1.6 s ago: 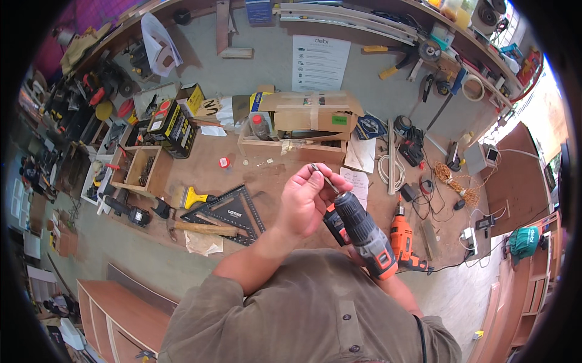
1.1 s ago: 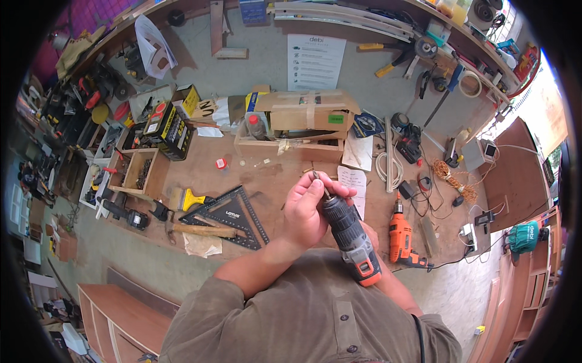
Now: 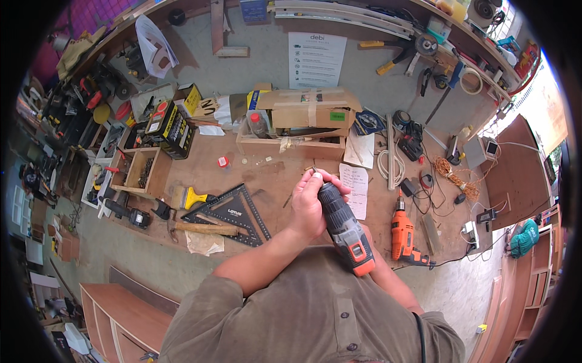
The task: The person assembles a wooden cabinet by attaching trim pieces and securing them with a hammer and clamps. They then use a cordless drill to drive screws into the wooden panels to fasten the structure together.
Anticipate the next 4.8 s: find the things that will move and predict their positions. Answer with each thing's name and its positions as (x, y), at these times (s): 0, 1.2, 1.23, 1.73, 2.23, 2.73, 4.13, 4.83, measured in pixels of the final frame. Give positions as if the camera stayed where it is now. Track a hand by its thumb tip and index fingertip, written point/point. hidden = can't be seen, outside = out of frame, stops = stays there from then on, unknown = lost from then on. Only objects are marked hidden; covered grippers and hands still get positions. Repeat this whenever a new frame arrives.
grey and orange cordless drill: (346, 232) (349, 229) (350, 231) (363, 217) (352, 228) (351, 234) (355, 233) (357, 231)
left hand: (319, 174)/(330, 179) (335, 182)/(339, 181) (337, 184)/(339, 181) (342, 174)/(341, 174) (343, 186)/(340, 183) (346, 190)/(345, 189) (326, 177)/(343, 181) (353, 195)/(355, 196)
right hand: (338, 240)/(339, 232) (333, 236)/(335, 227) (332, 239)/(336, 228) (344, 229)/(347, 212) (331, 249)/(334, 233) (335, 237)/(336, 230) (335, 238)/(339, 224) (331, 240)/(335, 226)

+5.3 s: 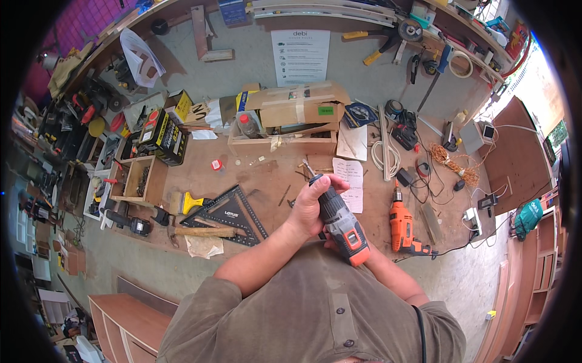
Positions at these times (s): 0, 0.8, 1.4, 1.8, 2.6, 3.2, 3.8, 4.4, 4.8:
grey and orange cordless drill: (343, 226) (345, 229) (342, 226) (333, 236) (338, 231) (368, 208) (338, 221) (297, 228) (261, 272)
metal screwdriver bit: (308, 169) (314, 172) (307, 172) (300, 186) (303, 179) (321, 178) (283, 202) (241, 218) (216, 285)
left hand: (324, 178)/(337, 182) (329, 185)/(341, 191) (329, 183)/(333, 187) (323, 192)/(326, 196) (327, 194)/(333, 198) (272, 212)/(280, 215) (268, 198)/(274, 194) (229, 219)/(233, 219) (210, 300)/(210, 291)
right hand: (327, 244)/(328, 223) (333, 231)/(335, 223) (331, 235)/(333, 226) (332, 238)/(332, 226) (334, 235)/(336, 226) (362, 241)/(348, 214) (337, 255)/(319, 228) (306, 261)/(284, 233) (285, 293)/(259, 281)

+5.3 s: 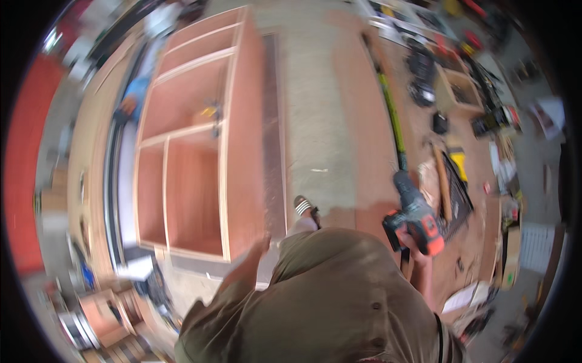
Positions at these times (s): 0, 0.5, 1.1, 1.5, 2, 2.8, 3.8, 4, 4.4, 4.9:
grey and orange cordless drill: (417, 218) (400, 205) (426, 305) (422, 340) (448, 275) (393, 103) (326, 93) (321, 87) (292, 88) (312, 102)
metal screwdriver bit: (397, 164) (393, 154) (446, 282) (453, 326) (470, 233) (349, 71) (280, 87) (276, 83) (273, 105) (285, 103)
left hand: (271, 234)/(269, 240) (263, 194)/(258, 198) (440, 198)/(438, 193) (431, 225)/(431, 221) (396, 194)/(392, 189) (271, 207)/(268, 216) (313, 258)/(316, 263) (293, 244)/(298, 251) (284, 206)/(290, 210) (303, 226)/(311, 225)
right hand: (403, 235)/(405, 223) (395, 221)/(400, 205) (417, 293)/(424, 294) (416, 325)/(422, 328) (434, 270)/(447, 259) (384, 126)/(382, 116) (332, 117)/(323, 105) (328, 113)/(327, 107) (302, 118)/(300, 114) (287, 123)/(284, 120)

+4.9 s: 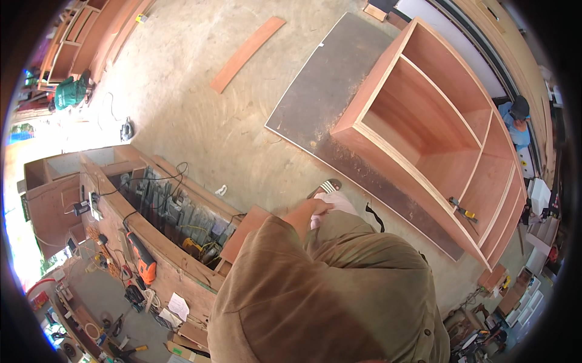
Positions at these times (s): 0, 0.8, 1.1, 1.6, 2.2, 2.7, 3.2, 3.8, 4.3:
grey and orange cordless drill: (405, 309) (376, 320) (343, 344) outside outside (271, 360) (273, 362) (267, 352) (272, 359)
metal screwdriver bit: (420, 292) (409, 311) (372, 349) outside outside outside outside outside outside
left hand: (332, 210)/(325, 210) (371, 168)/(371, 162) (417, 260)/(416, 255) (403, 324)/(402, 322) (386, 358)/(386, 357) (354, 361)/(351, 359) outside outside outside
right hand: (409, 275)/(413, 274) (369, 317)/(375, 320) (347, 336)/(349, 343) outside (285, 360)/(283, 359) (282, 356)/(280, 356) (283, 359)/(281, 359) (279, 348)/(276, 349) (283, 355)/(278, 357)

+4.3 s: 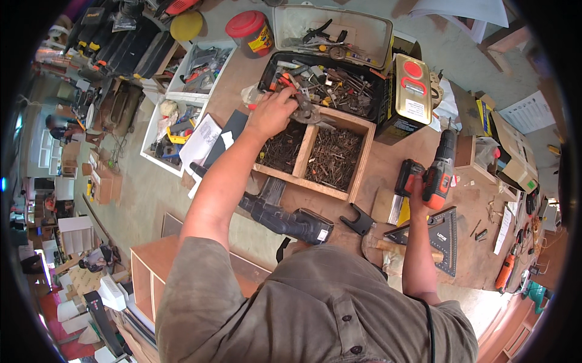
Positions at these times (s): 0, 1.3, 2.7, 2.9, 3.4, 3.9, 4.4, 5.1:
grey and orange cordless drill: (437, 172) (438, 174) (439, 175) (439, 176) (437, 172) (438, 174) (438, 167) (488, 184)
metal screwdriver bit: (450, 123) (450, 123) (451, 125) (452, 125) (449, 123) (449, 123) (459, 114) (491, 80)
dark screw: hidden hidden hidden hidden hidden (256, 140) (256, 209) (259, 278)
left hand: (287, 115)/(292, 106) (269, 157)/(273, 151) (289, 153)/(292, 144) (291, 151)/(293, 145) (288, 140)/(287, 139) (256, 127)/(260, 119) (281, 118)/(275, 132) (248, 274)/(248, 273)
right hand: (419, 175)/(426, 172) (418, 177)/(419, 176) (419, 180)/(422, 177) (420, 180)/(423, 177) (421, 175)/(423, 174) (420, 176)/(420, 175) (421, 172)/(423, 172) (455, 205)/(453, 183)

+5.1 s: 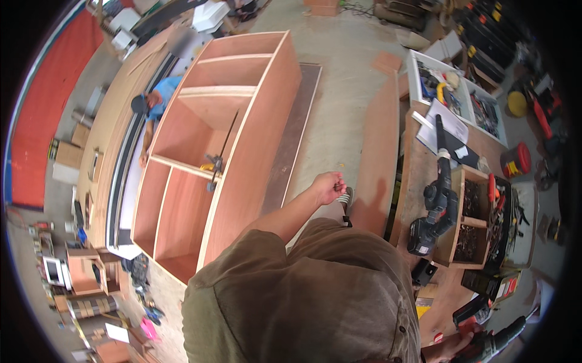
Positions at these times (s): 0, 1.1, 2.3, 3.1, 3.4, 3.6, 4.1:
grey and orange cordless drill: (486, 343) (300, 185) (279, 192) (272, 193) stops
metal screwdriver bit: hidden (270, 165) (251, 185) (245, 183) stops
dark screw: (337, 187) (259, 204) (243, 184) (238, 180) stops
dark screw: hidden (256, 213) (239, 187) (235, 184) (232, 184) (232, 184) (237, 193)
left hand: (340, 174)/(342, 175) (254, 206)/(255, 207) (240, 184)/(243, 183) (236, 181)/(239, 180) (233, 180)/(235, 178) (232, 181)/(235, 179) (238, 189)/(242, 188)
right hand: (471, 333)/(478, 326) (296, 202)/(296, 195) (282, 202)/(279, 197) (275, 203)/(272, 196) stops

